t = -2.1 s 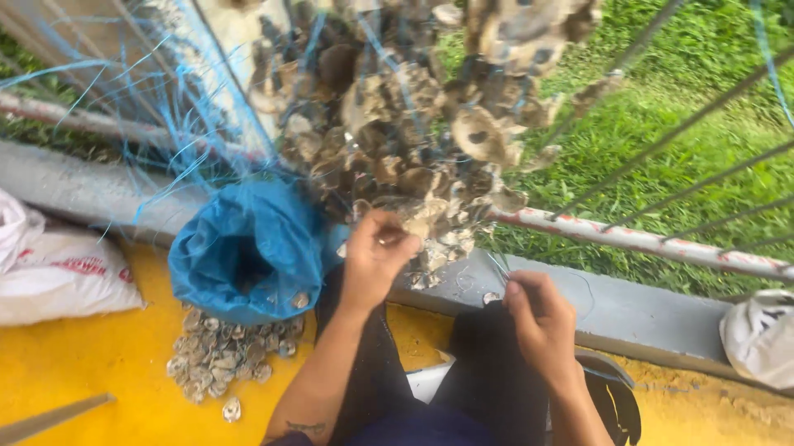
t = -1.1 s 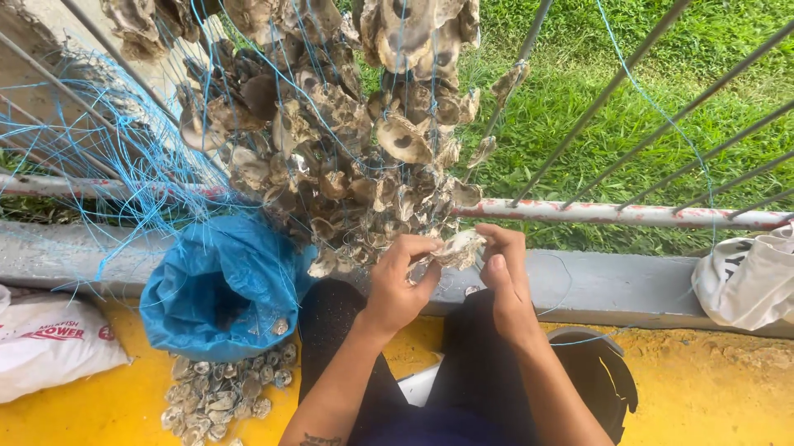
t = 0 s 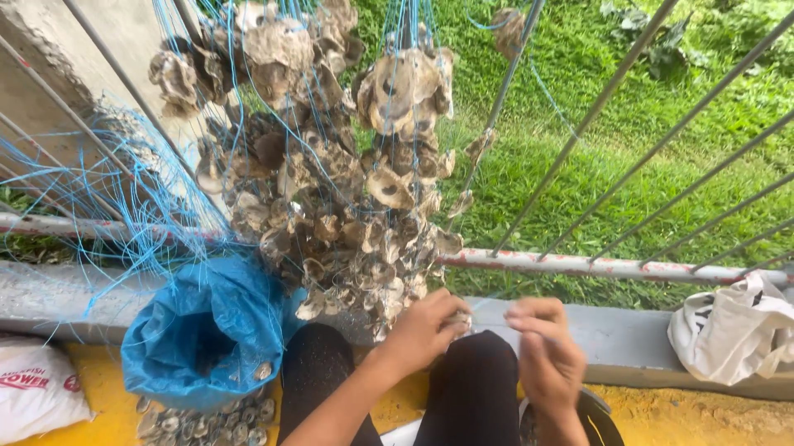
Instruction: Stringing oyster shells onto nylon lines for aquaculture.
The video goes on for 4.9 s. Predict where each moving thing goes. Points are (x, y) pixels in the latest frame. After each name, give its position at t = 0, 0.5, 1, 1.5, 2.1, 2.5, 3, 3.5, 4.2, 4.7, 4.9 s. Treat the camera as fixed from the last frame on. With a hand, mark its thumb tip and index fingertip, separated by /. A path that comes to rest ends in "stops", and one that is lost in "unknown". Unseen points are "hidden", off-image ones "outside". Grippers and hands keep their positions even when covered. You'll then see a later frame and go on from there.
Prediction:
oyster shell with dark spot: (460, 323) (462, 253) (518, 132) (523, 127) (511, 77) (518, 66) (508, 59) (506, 61) (504, 41) (512, 52) (515, 50)
blue nylon line: (558, 114) (548, 142) (537, 171) (526, 201) (541, 115) (521, 37) (478, 195) (528, 24) (526, 34) (508, 84) (506, 79)
left hand: (466, 328)/(467, 311) (467, 257)/(466, 239) (528, 137)/(521, 115) (533, 129)/(526, 110) (523, 71)/(513, 68) (528, 65)/(524, 54) (523, 59)/(515, 42) (521, 49)/(514, 44) (525, 34)/(515, 31) (522, 37)/(520, 37) (525, 36)/(523, 33)

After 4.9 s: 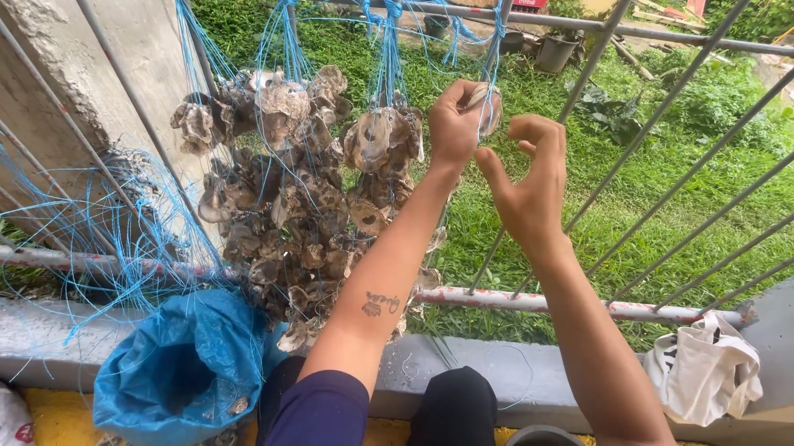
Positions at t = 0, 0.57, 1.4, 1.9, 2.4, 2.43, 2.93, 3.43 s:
oyster shell with dark spot: (486, 108) (489, 113) (488, 105) (488, 107) (499, 109) (499, 109) (499, 115) (494, 125)
blue nylon line: (480, 130) (495, 178) (486, 146) (493, 144) (499, 157) (499, 156) (493, 167) (485, 173)
left hand: (493, 97)/(492, 94) (491, 103)/(490, 99) (495, 98)/(493, 94) (494, 93)/(490, 92) (506, 96)/(502, 96) (506, 96)/(503, 96) (502, 103)/(499, 104) (500, 118)/(497, 114)
right hand: (483, 153)/(500, 140) (509, 239)/(486, 204) (513, 148)/(506, 149) (501, 169)/(492, 161) (505, 189)/(500, 186) (504, 190)/(500, 188) (493, 208)/(492, 207) (485, 215)/(482, 214)

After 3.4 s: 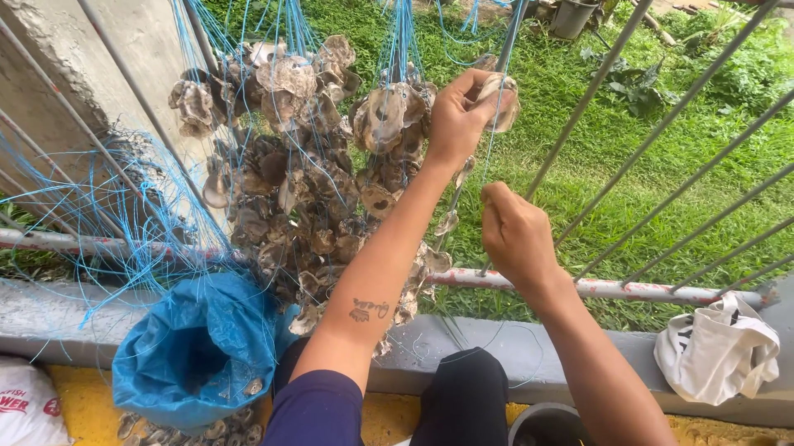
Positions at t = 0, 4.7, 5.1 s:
blue nylon line: (489, 155) (436, 226) (436, 226)
left hand: (507, 94)/(504, 90) (257, 330)/(255, 320) (347, 366)/(347, 354)
right hand: (488, 199)/(485, 199) (664, 391)/(661, 390) (659, 394)/(650, 403)

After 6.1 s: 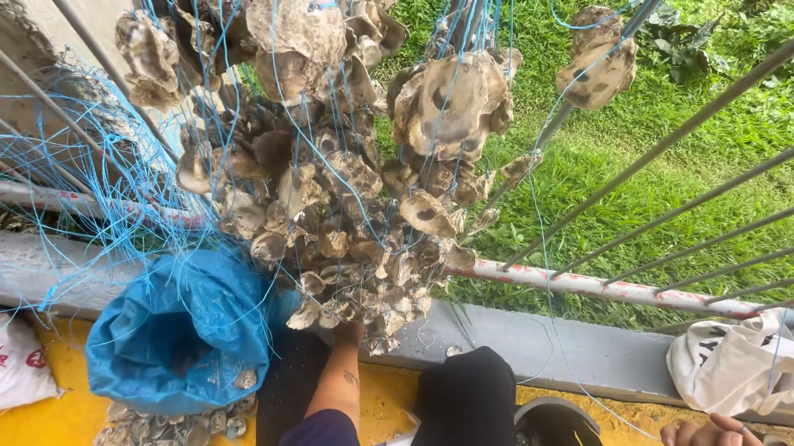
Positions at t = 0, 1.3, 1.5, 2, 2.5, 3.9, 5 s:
pale oyster shell: hidden (449, 288) (473, 293) (470, 281) (466, 284) (514, 323) (543, 358)
blue nylon line: (546, 254) (589, 429) (568, 413) (581, 354) (570, 355) (560, 380) (508, 310)
left hand: (362, 315)/(361, 300) (432, 308)/(436, 289) (456, 304)/(469, 274) (456, 300)/(467, 286) (434, 280)/(461, 303) (505, 287)/(505, 306) (542, 332)/(528, 347)
right hand: (723, 417)/outside (679, 430)/(670, 427) (644, 418)/(644, 407) (609, 406)/(604, 392) (588, 404)/(583, 392) (586, 413)/(583, 398) (556, 354)/(562, 345)

